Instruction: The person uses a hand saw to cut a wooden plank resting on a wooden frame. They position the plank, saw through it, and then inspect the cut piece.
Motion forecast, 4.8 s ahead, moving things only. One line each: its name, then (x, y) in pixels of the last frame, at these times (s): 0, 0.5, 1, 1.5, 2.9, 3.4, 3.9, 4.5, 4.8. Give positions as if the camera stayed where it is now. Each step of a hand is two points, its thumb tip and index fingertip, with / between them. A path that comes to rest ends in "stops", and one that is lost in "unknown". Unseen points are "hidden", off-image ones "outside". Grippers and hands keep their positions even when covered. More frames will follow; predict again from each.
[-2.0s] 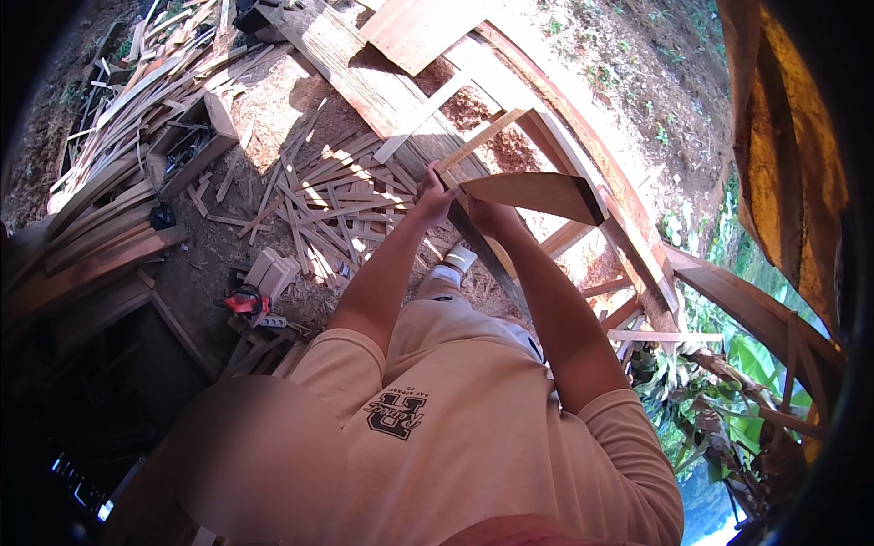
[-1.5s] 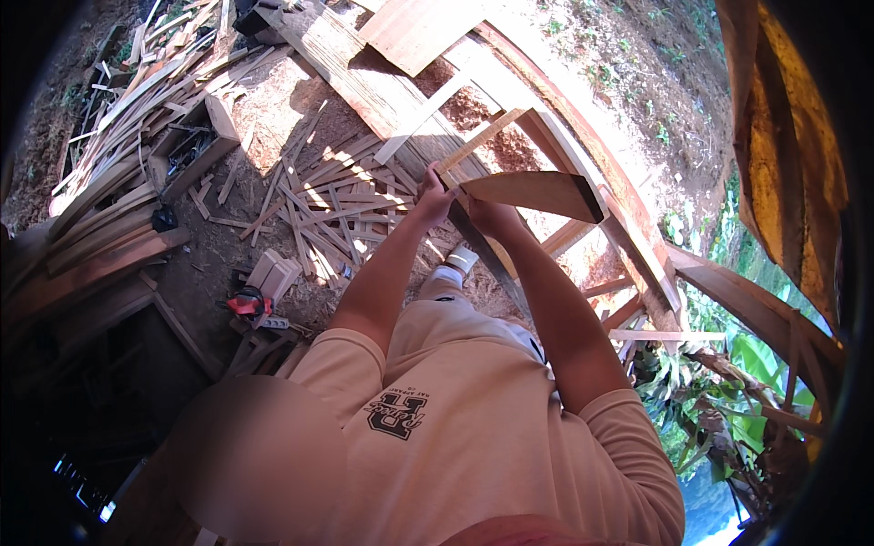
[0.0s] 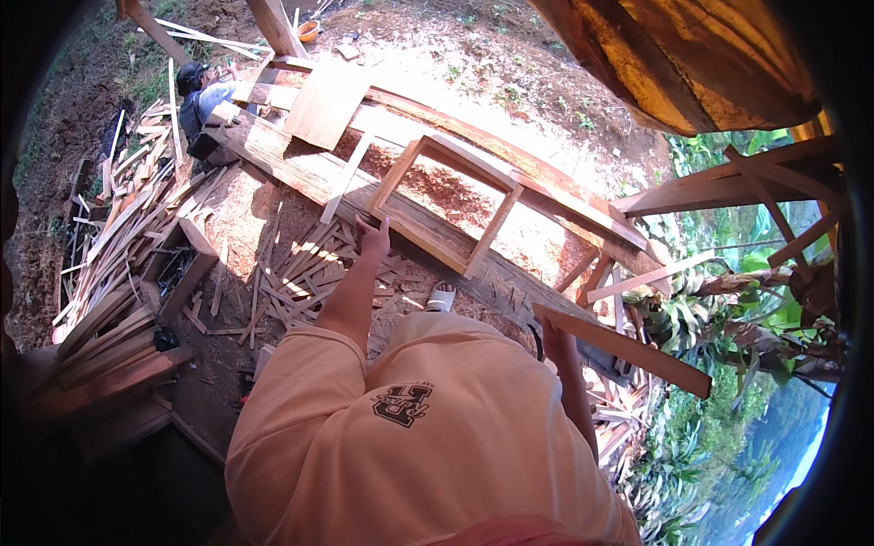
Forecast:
long brown wooden plank: (621, 349) (616, 373) (604, 340) (602, 324) (481, 206) (468, 227) (440, 263) (426, 274) (386, 301)
left hand: (391, 219)/(358, 213) (412, 322)/(403, 316) (376, 351)/(366, 348) (385, 336)/(380, 339) (362, 304)/(358, 309) (370, 275)/(370, 271) (388, 225)/(381, 223) stops
right hand: (546, 321)/(546, 317) (549, 362)/(549, 356) (532, 349)/(532, 342) (525, 345)/(520, 337) (391, 223)/(394, 217) (384, 221)/(385, 217) (380, 224)/(381, 223) (383, 233)/(380, 225) (382, 235)/(384, 230)

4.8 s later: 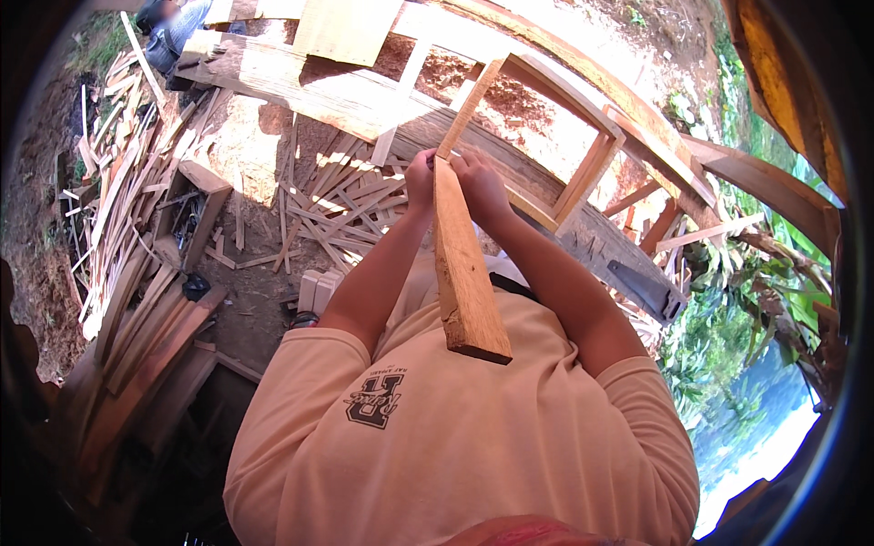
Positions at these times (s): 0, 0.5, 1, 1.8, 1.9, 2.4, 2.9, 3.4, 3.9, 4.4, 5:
long brown wooden plank: (460, 253) (426, 256) (418, 254) (498, 264) (497, 264) (490, 262) (475, 261) (473, 258) (474, 259) (458, 288) (443, 294)
right hand: (454, 176)/(455, 170) (449, 176)/(461, 168) (444, 182)/(449, 168) (471, 195)/(469, 183) (470, 196)/(468, 183) (468, 192)/(468, 182) (467, 192)/(467, 184) (467, 192)/(466, 184) (467, 192)/(467, 185) (472, 197)/(474, 194) (472, 198)/(473, 196)

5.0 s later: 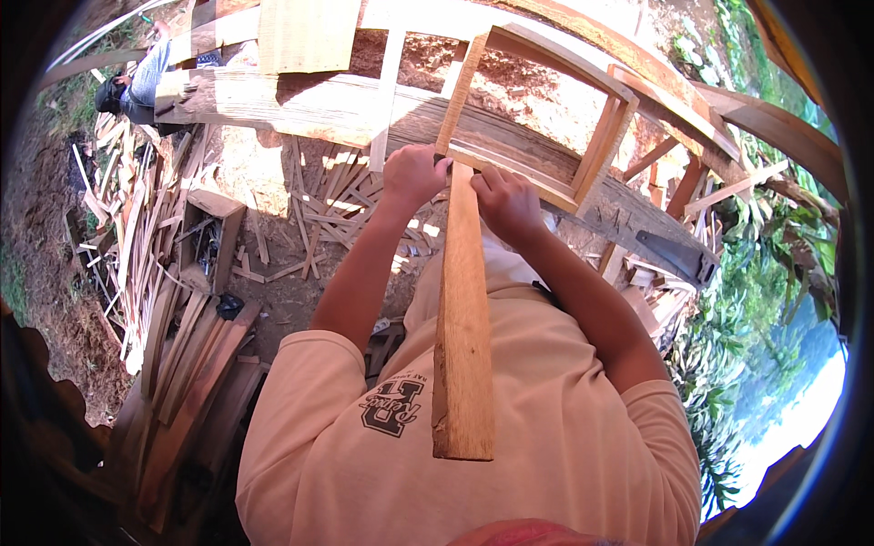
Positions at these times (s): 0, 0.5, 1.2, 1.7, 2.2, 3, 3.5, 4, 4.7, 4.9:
long brown wooden plank: (464, 298) (466, 298) (520, 297) (506, 298) (522, 307) (499, 316) (524, 315) (508, 317) (512, 320) (517, 320)
left hand: (449, 160)/(433, 157) (447, 164)/(438, 155) (456, 166)/(432, 162) (452, 167)/(433, 160) (467, 178)/(431, 139) stops
right hand: (480, 192)/(481, 189) (478, 192)/(481, 189) (504, 202)/(505, 197) (502, 196)/(502, 196) (503, 198)/(503, 196) (500, 198)/(501, 199) (515, 205)/(514, 205) stops

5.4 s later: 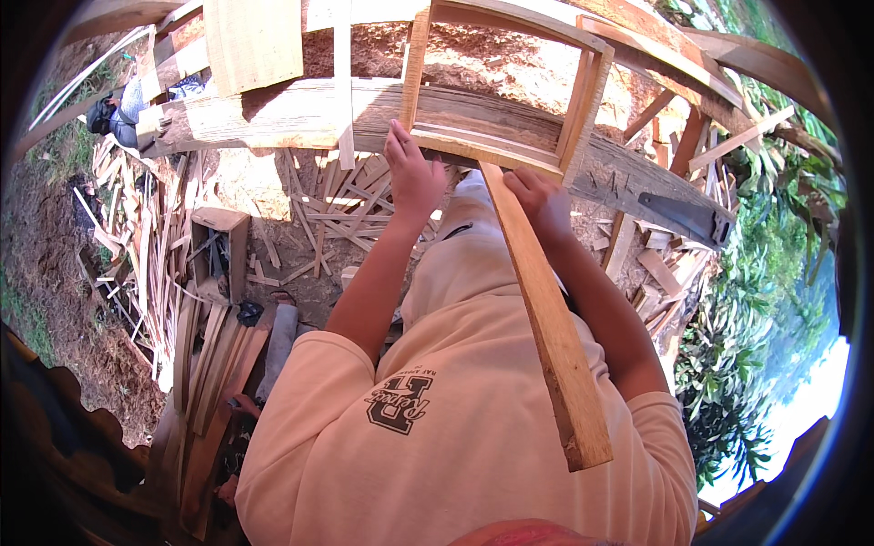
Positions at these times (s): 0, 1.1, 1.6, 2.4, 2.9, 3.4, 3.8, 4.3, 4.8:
long brown wooden plank: (546, 303) (505, 310) (532, 308) (537, 313) (533, 311) (530, 311) (565, 314) (554, 315) (556, 315)
right hand: (512, 192)/(510, 187) (512, 193)/(510, 192) (527, 198)/(526, 196) (529, 199)/(527, 194) (529, 197)/(527, 193) (528, 198)/(527, 194) (544, 206)/(545, 198) stops

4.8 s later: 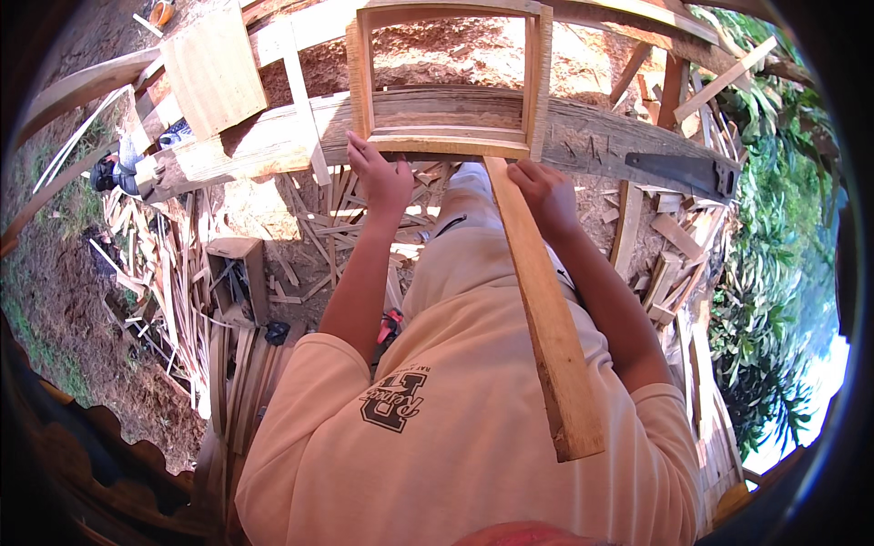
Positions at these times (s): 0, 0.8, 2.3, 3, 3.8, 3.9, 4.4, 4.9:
long brown wooden plank: (546, 296) (543, 295) (577, 292) (575, 293) (577, 291) (580, 291) (605, 290) (592, 288)
right hand: (516, 183)/(513, 177) (515, 183)/(513, 177) (535, 186)/(535, 179) (533, 185)/(533, 177) (534, 187)/(534, 179) (534, 188)/(535, 178) (550, 192)/(548, 179) (550, 190)/(550, 179)

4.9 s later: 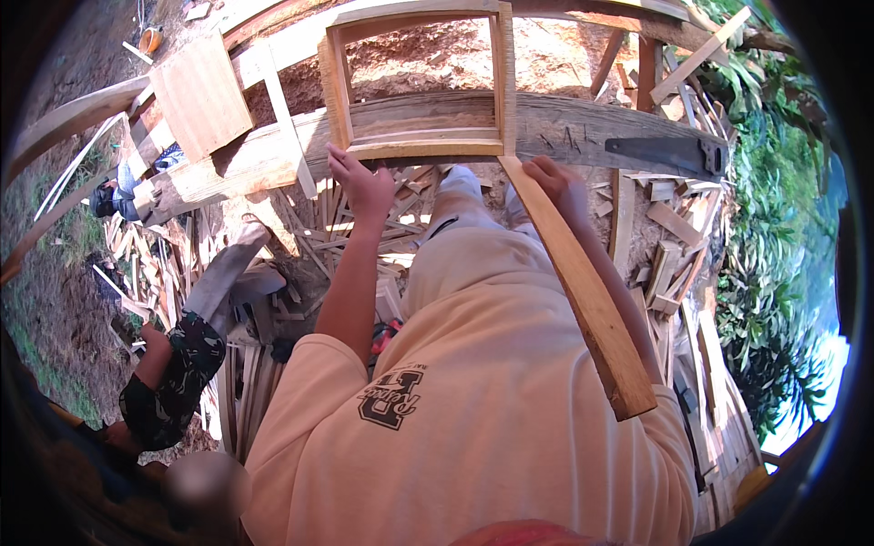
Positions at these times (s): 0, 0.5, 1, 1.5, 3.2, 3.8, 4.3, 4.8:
long brown wooden plank: (582, 277) (699, 236) (686, 161) (666, 95) (730, 79) (736, 90) (742, 68) (738, 45)
pale thin wooden slat: (702, 53) (702, 53) (702, 53) (702, 53) (737, 117) (717, 104) (721, 101) (723, 97)
left hand: (379, 163)/(328, 145) (360, 157)/(320, 139) (523, 119)/(511, 111) (624, 195)/(608, 169) (693, 173)/(687, 182) (683, 175)/(678, 180) (691, 165)/(689, 171) (697, 156)/(696, 166)
right hand: (530, 182)/(528, 172) (630, 205)/(634, 202) (653, 169)/(646, 175) (614, 168)/(605, 170) (701, 124)/(697, 118) (679, 111)/(671, 105) (685, 103)/(677, 98) (692, 97)/(683, 93)

